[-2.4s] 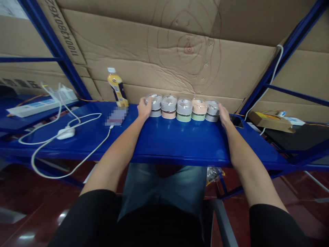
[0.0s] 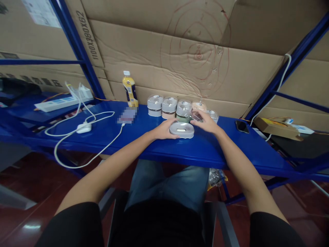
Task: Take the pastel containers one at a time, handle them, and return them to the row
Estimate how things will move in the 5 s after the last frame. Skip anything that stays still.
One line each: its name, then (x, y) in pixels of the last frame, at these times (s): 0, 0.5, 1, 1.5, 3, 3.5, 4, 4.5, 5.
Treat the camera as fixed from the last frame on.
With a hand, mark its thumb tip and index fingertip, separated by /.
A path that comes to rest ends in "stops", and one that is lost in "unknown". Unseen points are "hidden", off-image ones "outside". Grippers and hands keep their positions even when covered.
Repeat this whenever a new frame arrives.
gray oval container: (181, 130) (177, 119) (176, 121) (183, 126) (225, 119) stops
gray oval container: (213, 117) (213, 117) (213, 117) (213, 117) (213, 117) (210, 118) (215, 128) (181, 130) (181, 131)
clear oval lid: (197, 117) (201, 119) (202, 119) (182, 125) hidden hidden hidden hidden hidden
clear oval lid: hidden hidden hidden hidden hidden hidden hidden (179, 127) (199, 118)
left hand: (180, 139)/(182, 122) (174, 126)/(174, 123) (173, 129)/(173, 117) (181, 139)/(180, 116) (176, 130)/(175, 123) (177, 130)/(175, 123) (176, 130)/(175, 124) (178, 140)/(179, 118) (179, 137)/(180, 126)
right hand: (189, 123)/(189, 113) (196, 125)/(196, 117) (196, 126)/(195, 117) (180, 136)/(176, 120) (218, 120)/(232, 117) (208, 125)/(207, 115) (205, 124)/(214, 119) (180, 138)/(177, 121) (196, 124)/(193, 117)

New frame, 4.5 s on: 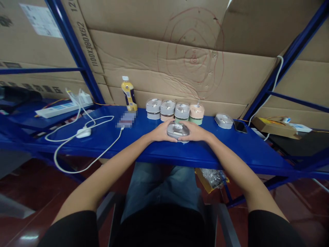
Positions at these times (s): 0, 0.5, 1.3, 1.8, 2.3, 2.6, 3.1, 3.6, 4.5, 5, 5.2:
gray oval container: (178, 132) (178, 132) (168, 124) (178, 130) (177, 132) (176, 132) (182, 133) (211, 124) (209, 118) stops
peach oval container: (197, 111) (197, 111) (197, 111) (197, 111) (197, 111) (197, 111) (197, 111) (197, 111) (196, 110) (180, 124) (177, 130)
clear oval lid: (178, 129) (197, 120) (197, 128) (199, 118) (179, 128) (179, 128) hidden hidden hidden hidden hidden
left hand: (177, 142)/(177, 120) (178, 139)/(179, 128) (169, 126)/(166, 124) (177, 137)/(176, 121) (176, 143)/(176, 118) (175, 143)/(176, 120) (176, 140)/(174, 122) (175, 138)/(175, 124) (175, 138)/(175, 126) (172, 129)/(174, 117) (174, 139)/(175, 121)
right hand: (178, 140)/(175, 123) (194, 126)/(191, 119) (200, 138)/(198, 128) (196, 126)/(198, 115) (180, 137)/(177, 123) (179, 138)/(175, 124) (185, 144)/(186, 126) (211, 128)/(218, 123) (194, 114)/(200, 105) (190, 128)/(183, 117) (182, 140)/(175, 123)

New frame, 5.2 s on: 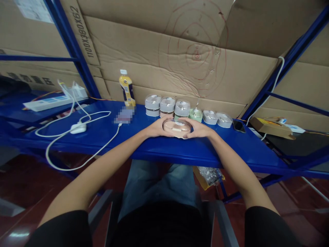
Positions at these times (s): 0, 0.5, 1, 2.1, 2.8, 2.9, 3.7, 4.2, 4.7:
peach oval container: (177, 128) (178, 131) (172, 118) (177, 129) (226, 110) (224, 112) stops
green oval container: (196, 115) (196, 115) (196, 115) (196, 115) (196, 115) (196, 115) (197, 123) (185, 132) (179, 133)
clear oval lid: (177, 126) (191, 116) (197, 115) (177, 127) hidden hidden hidden hidden hidden
clear oval lid: hidden hidden hidden hidden hidden hidden hidden (183, 127) (189, 119)
left hand: (173, 137)/(174, 119) (176, 139)/(178, 125) (170, 123)/(169, 120) (176, 140)/(176, 117) (174, 130)/(172, 116) (174, 130)/(172, 116) (174, 130)/(172, 119) (177, 141)/(177, 117) (177, 141)/(180, 125)
right hand: (182, 138)/(175, 120) (185, 122)/(185, 112) (190, 120)/(191, 112) unknown

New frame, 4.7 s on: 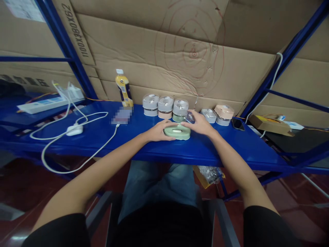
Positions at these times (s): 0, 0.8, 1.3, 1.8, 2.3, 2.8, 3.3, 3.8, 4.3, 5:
green oval container: (177, 132) (177, 128) (178, 131) (175, 131) (200, 120) (193, 115) stops
gray oval container: (180, 107) (180, 107) (180, 107) (180, 107) (180, 107) (180, 107) (180, 108) (177, 107) (175, 128) (172, 117)
clear oval lid: (188, 118) (193, 116) (176, 127) (175, 128) hidden hidden hidden hidden hidden hidden
clear oval lid: hidden hidden hidden hidden hidden hidden hidden hidden (175, 125) (194, 112)
left hand: (176, 141)/(179, 124) (175, 136)/(174, 118) (176, 142)/(176, 116) (175, 142)/(175, 117) (174, 132)/(172, 115) (173, 132)/(171, 115) (173, 132)/(172, 116) (163, 112)/(170, 113) (174, 137)/(173, 117) (169, 123)/(168, 121)
right hand: (180, 125)/(184, 112) (184, 123)/(187, 111) (170, 135)/(171, 122) (175, 143)/(170, 123) (197, 123)/(202, 116) (194, 115)/(194, 110) (181, 118)/(179, 104) (183, 113)/(183, 100) (174, 137)/(173, 119) (186, 117)/(190, 109)

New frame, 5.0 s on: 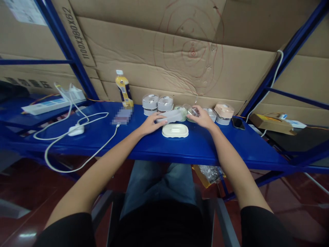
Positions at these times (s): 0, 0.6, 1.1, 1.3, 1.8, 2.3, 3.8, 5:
gray oval container: (171, 117) (174, 126) (173, 127) (174, 123) (207, 104) (207, 108) (210, 109) (210, 109)
green oval container: (181, 113) (181, 113) (181, 113) (181, 113) (181, 113) (181, 113) (175, 129) (176, 128)
clear oval lid: (193, 112) (175, 124) (174, 125) hidden hidden hidden hidden hidden
left hand: (168, 122)/(168, 121) (173, 139)/(173, 116) (172, 139)/(173, 115) (172, 133)/(169, 111) (171, 126)/(169, 115) (171, 127)/(169, 118) (173, 140)/(174, 114) (174, 140)/(174, 115)
right hand: (186, 116)/(190, 109) (174, 135)/(170, 119) (175, 139)/(170, 120) (177, 133)/(175, 115) (202, 105)/(212, 100) (204, 108)/(212, 105) (174, 136)/(170, 119) (177, 135)/(172, 120)

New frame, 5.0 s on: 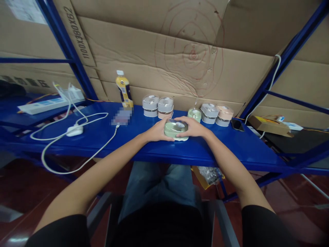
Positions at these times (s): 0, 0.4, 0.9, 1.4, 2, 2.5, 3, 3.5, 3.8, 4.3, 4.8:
green oval container: (176, 129) (176, 131) (175, 130) (175, 129) (179, 123) (180, 115) stops
gray oval container: (166, 104) (166, 104) (166, 104) (166, 104) (167, 104) (167, 106) (177, 115) (177, 128) (178, 131) (177, 126) (177, 129)
clear oval lid: hidden hidden hidden hidden hidden hidden hidden (177, 125) (180, 121) (195, 114) (183, 121)
left hand: (174, 141)/(174, 116) (174, 142)/(174, 117) (173, 143)/(174, 117) (173, 141)/(173, 118) (169, 115)/(172, 103) (167, 113)/(171, 103) (170, 124)/(177, 112) (177, 138)/(177, 119) (177, 138)/(176, 116) (175, 128)/(176, 128) (177, 138)/(176, 118)
right hand: (177, 136)/(172, 121) (175, 139)/(170, 122) (174, 140)/(168, 122) (173, 138)/(170, 122) (176, 130)/(183, 118) (177, 129)/(176, 126) (181, 122)/(185, 107) (174, 134)/(175, 121) (176, 128)/(179, 116) (189, 115)/(191, 112) (180, 129)/(181, 116)

